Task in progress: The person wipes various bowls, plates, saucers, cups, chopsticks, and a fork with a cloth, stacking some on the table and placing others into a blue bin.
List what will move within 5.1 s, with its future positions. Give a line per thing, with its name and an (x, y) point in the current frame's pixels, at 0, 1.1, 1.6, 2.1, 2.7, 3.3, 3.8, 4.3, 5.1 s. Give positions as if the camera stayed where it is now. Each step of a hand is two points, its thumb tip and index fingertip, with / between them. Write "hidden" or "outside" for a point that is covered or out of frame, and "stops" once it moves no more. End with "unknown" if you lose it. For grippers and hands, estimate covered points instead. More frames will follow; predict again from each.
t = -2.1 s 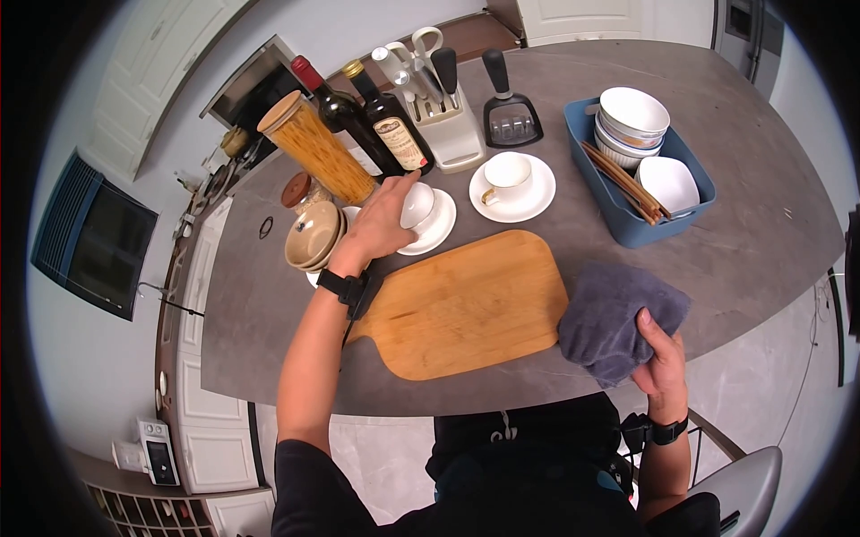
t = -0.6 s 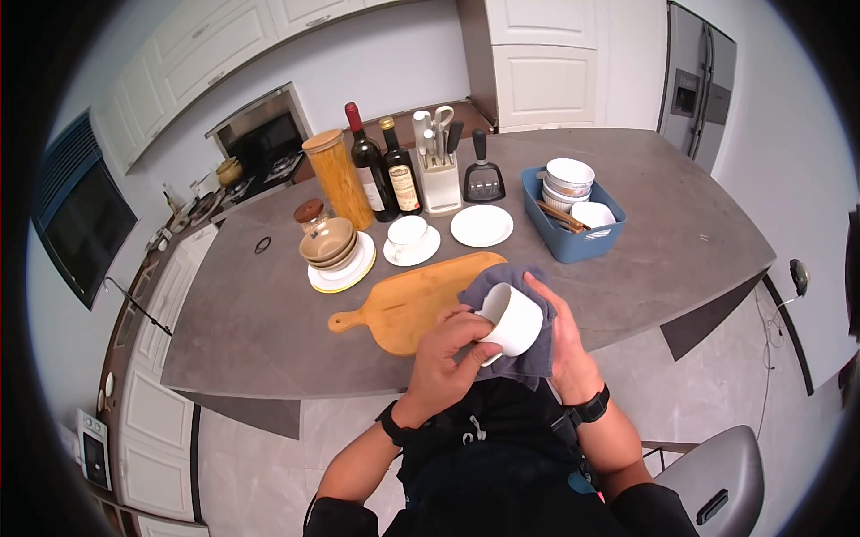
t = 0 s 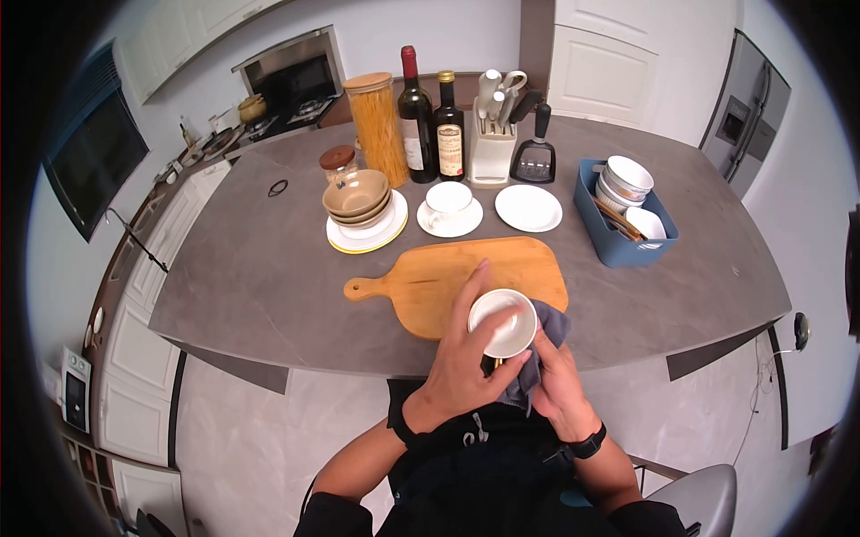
grey-purple cloth: (540, 346) (601, 303) (601, 304) (603, 301) (509, 299) (525, 255) (591, 293) (614, 314) (613, 317)
white cup with gold handle: (503, 324) (497, 269) stops
white saucer: (528, 208) (528, 208) (520, 212) (523, 182) (509, 256) (531, 312) (532, 238) (533, 197) (529, 209)
left hand: (521, 348)/(518, 302) (515, 290)/(505, 241) (503, 200)/(485, 190) (503, 168)/(498, 165) (456, 251)/(491, 260) (506, 284)/(520, 279) (510, 209)/(517, 215) (517, 187)/(517, 189) (529, 212)/(507, 195)
right hand: (537, 319)/(516, 309) (643, 283)/(610, 272) (637, 287)/(609, 274) (635, 293)/(612, 279) (495, 367)/(487, 294) (519, 264)/(530, 237) (599, 276)/(590, 287) (647, 288)/(622, 287) (644, 289)/(622, 287)

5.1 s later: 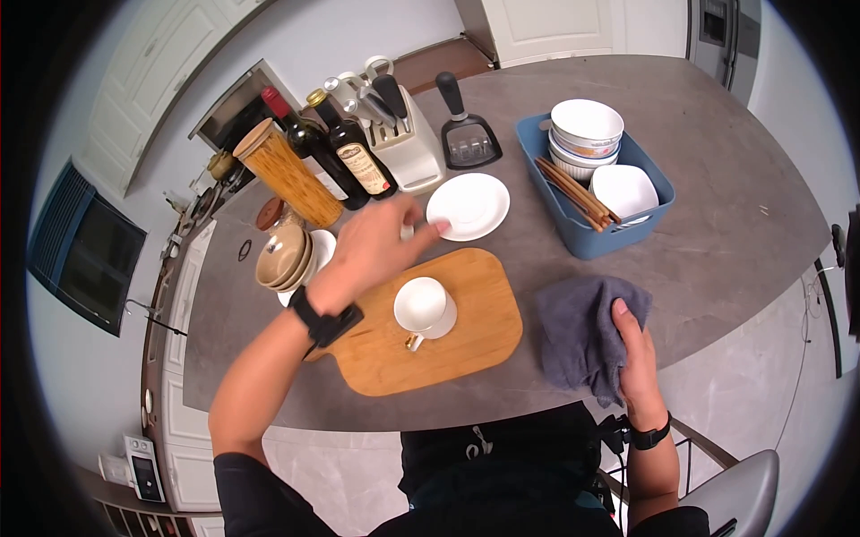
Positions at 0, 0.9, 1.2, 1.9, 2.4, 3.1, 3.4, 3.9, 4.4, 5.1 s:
grey-purple cloth: (589, 334) (585, 330) (586, 332) (590, 328) (552, 298) (474, 314) stops
white cup with gold handle: (425, 309) (465, 191) (464, 193) (470, 192) (460, 194) stops
left hand: (437, 233)/(412, 214) (466, 211)/(473, 169) (467, 216)/(467, 170) (482, 241)/(472, 158) (390, 364)/(360, 298) (388, 393)/(343, 345) (386, 393)/(340, 346) (385, 394)/(341, 345) (387, 393)/(345, 346) (392, 391)/(357, 347)
right hand: (621, 300)/(596, 293) (620, 298)/(601, 288) (619, 296)/(599, 288) (620, 298)/(601, 286) (569, 289)/(554, 273) (449, 369)/(445, 311) (443, 390)/(447, 312) (445, 389)/(436, 312) (426, 385)/(427, 310) (394, 259)/(404, 259)

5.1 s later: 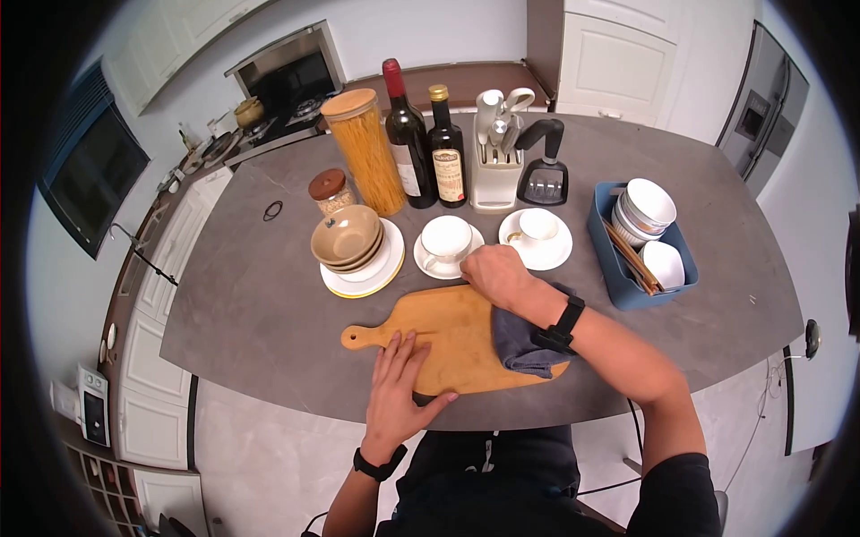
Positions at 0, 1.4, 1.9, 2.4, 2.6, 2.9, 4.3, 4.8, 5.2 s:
grey-purple cloth: (529, 336) (529, 336) (537, 344) (497, 353) (508, 361) (531, 373) (546, 392) (506, 435) (592, 367)
white bowl with grey pattern: (650, 203) (481, 340) (437, 349) (480, 373) (476, 365) (485, 363) (479, 342) (488, 355) (509, 321)
left hand: (455, 394)/(427, 348) (444, 352)/(476, 333) (389, 349)/(429, 331) (455, 360)/(473, 344) (485, 386)/(475, 333) (491, 379)/(480, 326) (498, 391)/(459, 313) (469, 368)/(462, 324) (487, 315)/(496, 317)
right hand: (469, 271)/(477, 274) (511, 331)/(512, 323) (518, 395)/(524, 351) (488, 412)/(477, 374) (496, 417)/(487, 386) (593, 344)/(545, 335) (556, 381)/(534, 383) (519, 422)/(512, 400) (612, 354)/(609, 327)

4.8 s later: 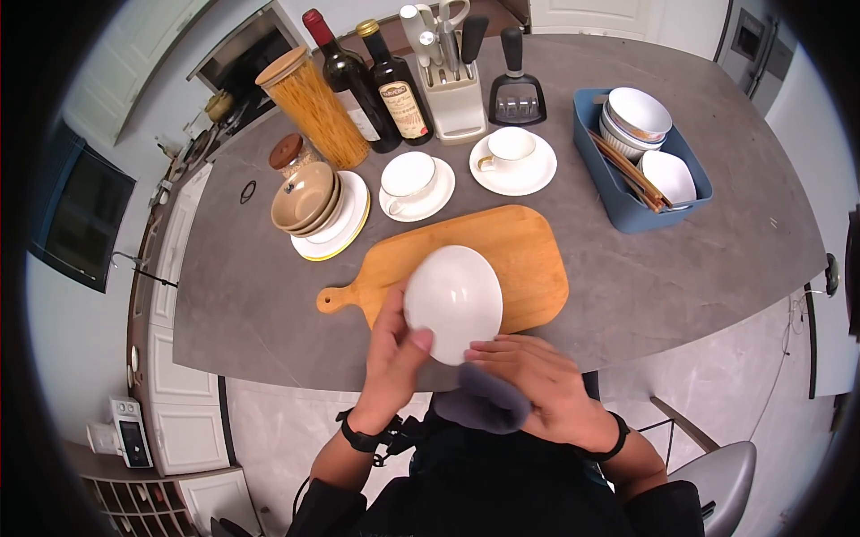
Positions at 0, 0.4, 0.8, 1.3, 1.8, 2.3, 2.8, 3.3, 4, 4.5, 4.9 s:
grey-purple cloth: (484, 400) (597, 306) (600, 298) (630, 324) (622, 298) (666, 285) (570, 353) (538, 346) (553, 404) (507, 351) (541, 394)
white bowl with grey pattern: (453, 303) (485, 259) (476, 252) stops
white bowl with orange and red pattern: (638, 114) (638, 114) (638, 114) (638, 114) (644, 115) (630, 122) (530, 379) (497, 291) (501, 345) (481, 357) (487, 351)
left hand: (426, 323)/(419, 270) (453, 255)/(471, 255) (488, 265)/(476, 213) (636, 270)/(632, 269) (652, 133)/(648, 125) (628, 121)/(635, 122) (485, 422)/(498, 398) (488, 373)/(480, 346) (516, 395)/(483, 281) (444, 340)/(485, 306) (530, 409)/(482, 308)
right hand: (497, 384)/(481, 358) (614, 289)/(609, 255) (601, 301)/(627, 236) (664, 358)/(616, 272) (654, 283)/(625, 266) (705, 301)/(663, 264) (568, 312)/(507, 301) (561, 318)/(517, 293) (547, 363)/(524, 352) (523, 413)/(496, 367) (567, 343)/(512, 343)

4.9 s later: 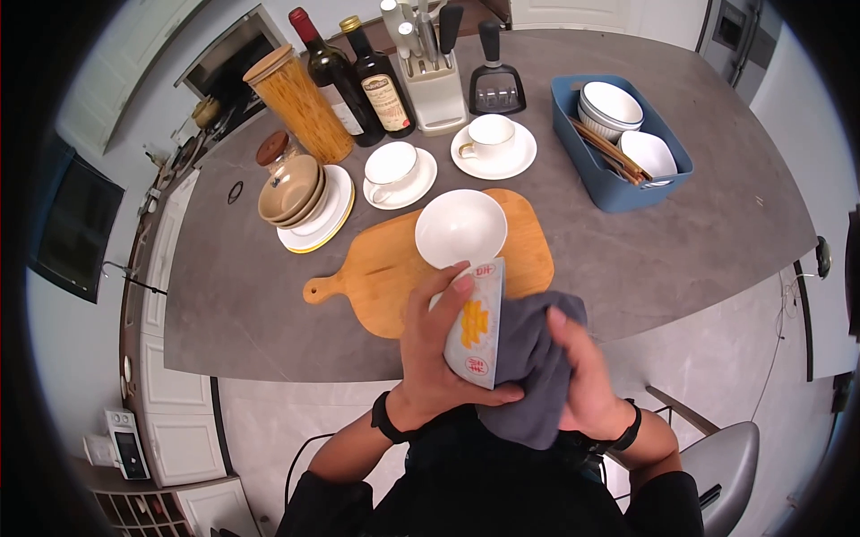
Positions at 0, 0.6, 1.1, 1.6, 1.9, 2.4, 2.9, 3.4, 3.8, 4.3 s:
grey-purple cloth: (531, 365) (539, 300) (614, 260) (618, 259) (622, 257) (618, 260) (624, 258) (544, 332) (501, 344) (541, 364)
white bowl with orange and red pattern: (473, 324) (493, 344) (453, 216) (458, 223) stops
blue-rimmed bowl with blue landscape pattern: (611, 105) (611, 105) (611, 105) (611, 105) (611, 105) (619, 107) (592, 61) (512, 369) (460, 272) (493, 308)
left hand: (522, 385)/(464, 275) (495, 366)/(484, 279) (418, 220)/(426, 183) (433, 222)/(434, 195) (489, 134)/(471, 113) (614, 121)/(613, 117) (603, 69)/(602, 64) (491, 387)/(511, 363) (444, 345)/(447, 318) (504, 364)/(452, 279)
right hand: (553, 310)/(497, 315) (541, 314)/(541, 279) (628, 239)/(613, 232) (623, 246)/(618, 239) (626, 245)/(619, 237) (630, 243)/(615, 243) (649, 246)/(628, 237) (511, 334)/(506, 271) (513, 305)/(482, 283) (527, 322)/(509, 295)

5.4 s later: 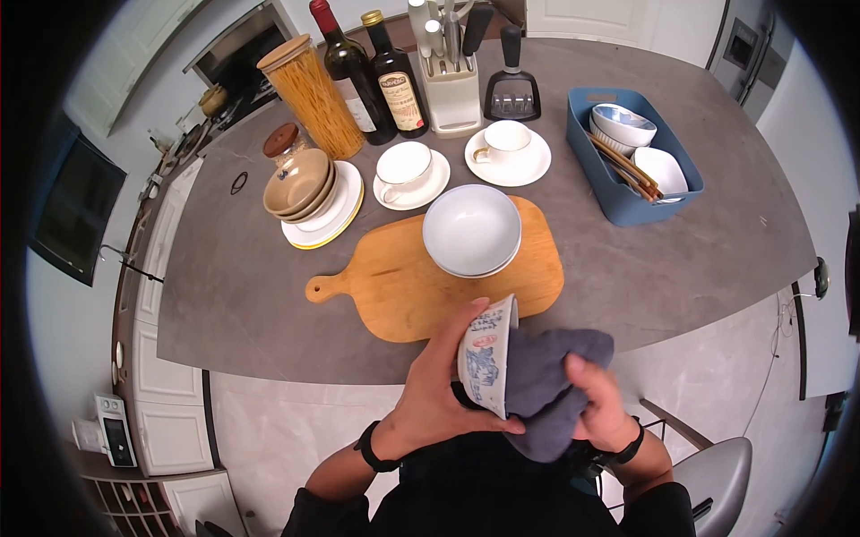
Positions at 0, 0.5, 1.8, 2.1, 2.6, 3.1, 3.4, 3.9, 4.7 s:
grey-purple cloth: (551, 387) (539, 355) (612, 292) (552, 244) (541, 255) (537, 243) (539, 241) (544, 247) (616, 284)
blue-rimmed bowl with blue landscape pattern: (488, 356) (524, 394) (466, 220) (465, 218) (461, 215) (450, 206) (462, 215) (469, 222) (501, 250)
left hand: (520, 429)/(482, 299) (513, 429)/(520, 348) (433, 221)/(437, 201) (427, 203)/(433, 184) (417, 202)/(428, 187) (406, 193)/(420, 181) (421, 197)/(433, 185) (432, 205)/(439, 192) (633, 137)/(633, 127)
right hand: (560, 365)/(514, 351) (544, 349)/(542, 325) (632, 267)/(615, 263) (535, 217)/(547, 208) (523, 237)/(523, 229) (510, 224)/(522, 219) (518, 225)/(524, 217) (518, 221)/(514, 209) (651, 262)/(625, 254)

